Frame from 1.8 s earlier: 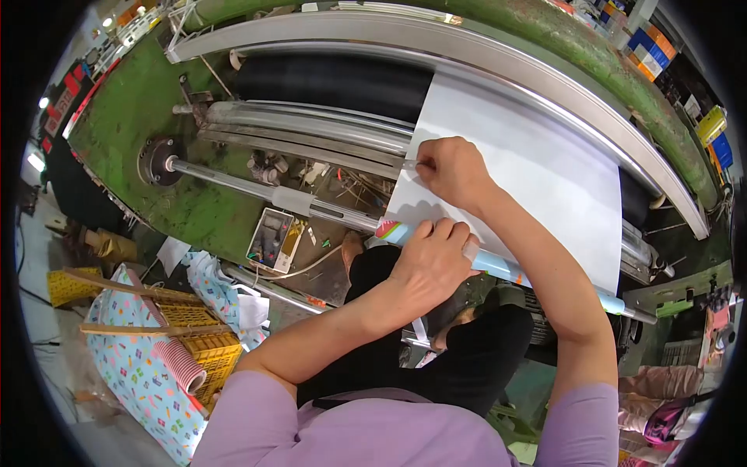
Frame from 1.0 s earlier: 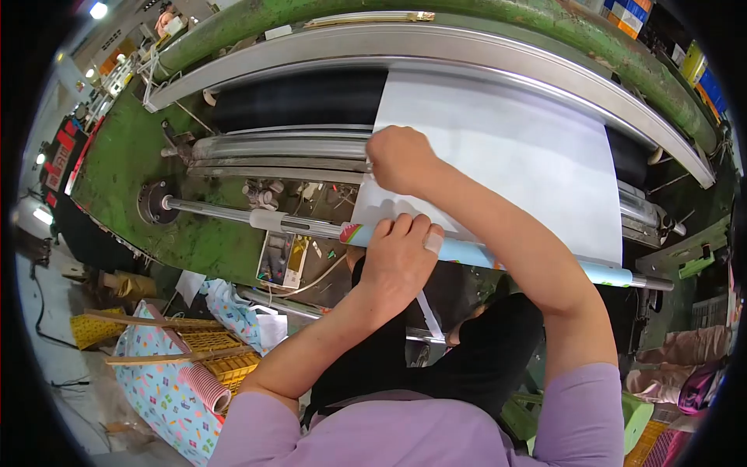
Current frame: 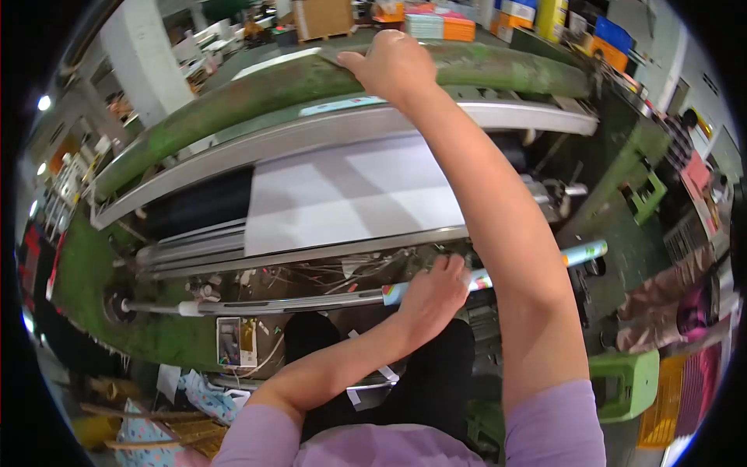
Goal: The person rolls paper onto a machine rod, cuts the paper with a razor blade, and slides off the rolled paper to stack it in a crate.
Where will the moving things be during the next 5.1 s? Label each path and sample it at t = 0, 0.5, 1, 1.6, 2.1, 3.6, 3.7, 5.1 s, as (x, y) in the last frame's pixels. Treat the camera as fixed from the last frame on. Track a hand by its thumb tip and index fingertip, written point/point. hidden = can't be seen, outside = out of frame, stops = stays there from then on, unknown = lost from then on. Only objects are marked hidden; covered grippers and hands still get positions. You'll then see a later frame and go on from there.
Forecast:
blue patterned paper roll: (484, 278) (584, 251) (644, 261) (626, 448) outside outside outside hidden
left hand: (457, 292)/(456, 281) (568, 263)/(562, 253) (612, 325)/(625, 309) (635, 453)/(648, 437) outside outside outside outside
right hand: (358, 58)/(380, 66) (575, 256)/(560, 258) (643, 256)/(639, 257) (630, 454)/(629, 444) unknown

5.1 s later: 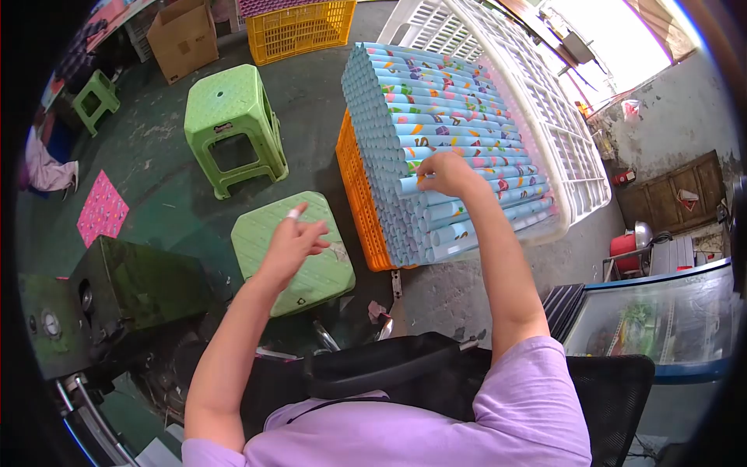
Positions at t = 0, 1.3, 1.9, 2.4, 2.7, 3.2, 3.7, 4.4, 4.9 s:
left hand: (322, 223)/(303, 206) outside outside outside outside outside outside outside unknown
right hand: (424, 185)/(423, 175) (160, 449)/(155, 439) outside/(143, 466) (144, 465)/(145, 456) outside outside outside outside outside

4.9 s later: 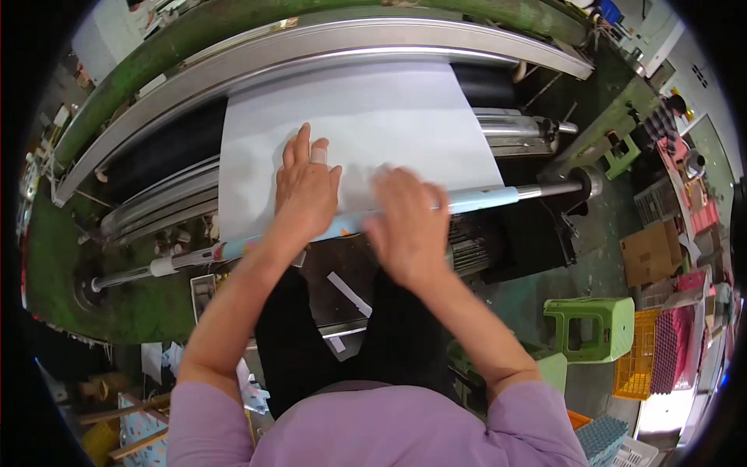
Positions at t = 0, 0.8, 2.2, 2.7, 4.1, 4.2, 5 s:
razor blade: hidden outside (406, 292) (399, 292) hidden hidden hidden
blue patterned paper roll: (362, 222) (361, 224) (366, 212) (366, 212) (364, 226) (356, 229) (497, 201)
white-backed wrapping paper sheet: (356, 140) (346, 124) stops
left hand: (332, 166)/(323, 142) (347, 262)/(312, 217) (340, 284)/(338, 283) (337, 285)/(334, 284) (297, 241)/(290, 226) (295, 239)/(290, 225) (491, 211)/(489, 196)
right hand: (371, 215)/(378, 182) (391, 108)/(404, 80) (416, 296)/(416, 298) (412, 295)/(413, 298) (306, 168)/(311, 164) (393, 157)/(396, 152) (523, 202)/(525, 219)

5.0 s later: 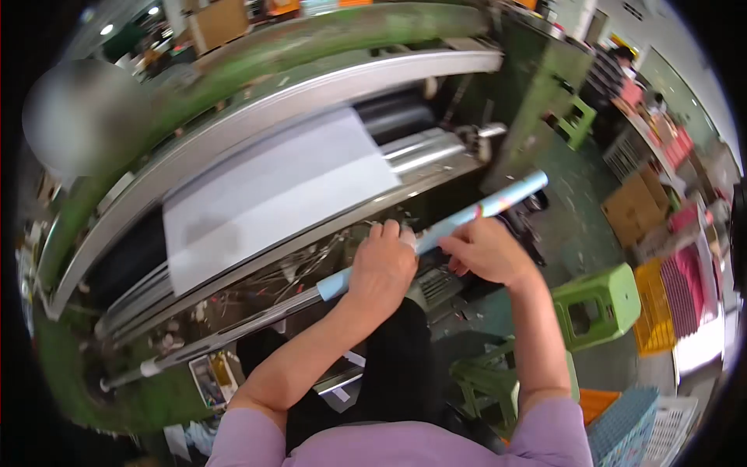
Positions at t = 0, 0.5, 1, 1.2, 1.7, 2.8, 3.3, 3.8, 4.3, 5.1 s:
blue patterned paper roll: (434, 235) (535, 176) (595, 268) (602, 329) (639, 399) (614, 387) (611, 409) (600, 437) (604, 464) outside
left hand: (413, 260)/(406, 247) (537, 197)/(538, 183) (604, 284)/(602, 272) (629, 345)/(636, 319) (641, 417)/(643, 409) (635, 411)/(635, 401) (655, 412)/(652, 403) (624, 410)/(617, 410) (622, 427)/(615, 426) (600, 397)/(596, 382)
right hand: (443, 244)/(452, 259) (539, 169)/(534, 178) (626, 262)/(614, 252) (636, 333)/(626, 314) unknown

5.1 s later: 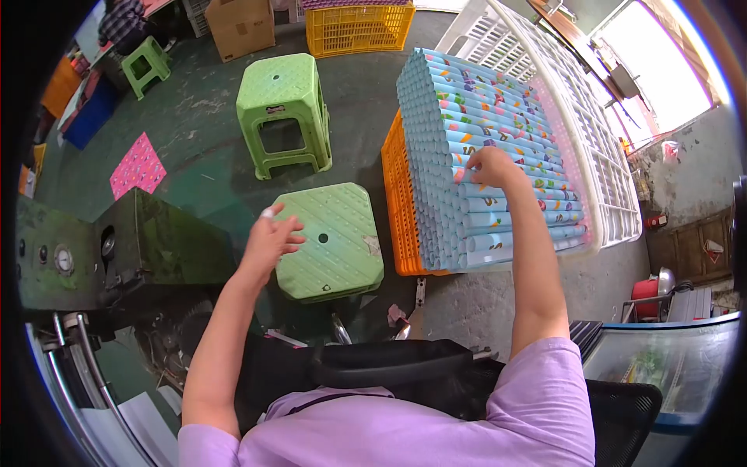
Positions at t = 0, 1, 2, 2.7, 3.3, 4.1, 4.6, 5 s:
blue patterned paper roll: hidden hidden outside (189, 463) (194, 464) outside outside outside
white-backed wrapping paper sheet: (134, 432) outside hidden outside outside outside stops
left hand: (295, 217)/(286, 204) outside outside outside outside outside unknown
right hand: (475, 180)/(469, 167) (136, 382)/(119, 366) (137, 464)/(133, 462) outside outside outside unknown

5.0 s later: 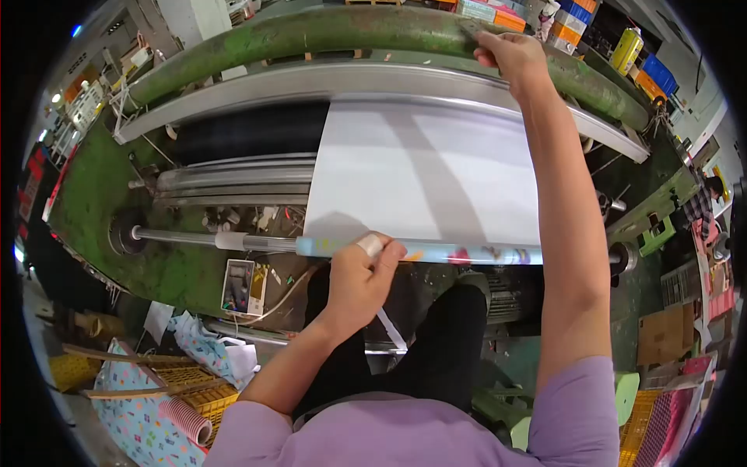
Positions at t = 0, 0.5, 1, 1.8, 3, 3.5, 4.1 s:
razor blade: (469, 35) (431, 314) (445, 308) (468, 284) hidden (485, 27) (485, 27)
blue patterned paper roll: (432, 252) (432, 252) (432, 252) (432, 252) (435, 262) (520, 262) (600, 258)
left hand: (404, 252)/(398, 238) (419, 302)/(415, 307) (383, 300)/(378, 300) (380, 299)/(377, 284) (375, 254)/(379, 239) (500, 269)/(508, 249) (606, 269)/(609, 259)
right hand: (473, 35)/(475, 55) (443, 319)/(444, 321) (450, 313)/(450, 317) (473, 293)/(474, 297) (569, 208)/(572, 208) (543, 95)/(550, 112) (611, 251)/(604, 258)

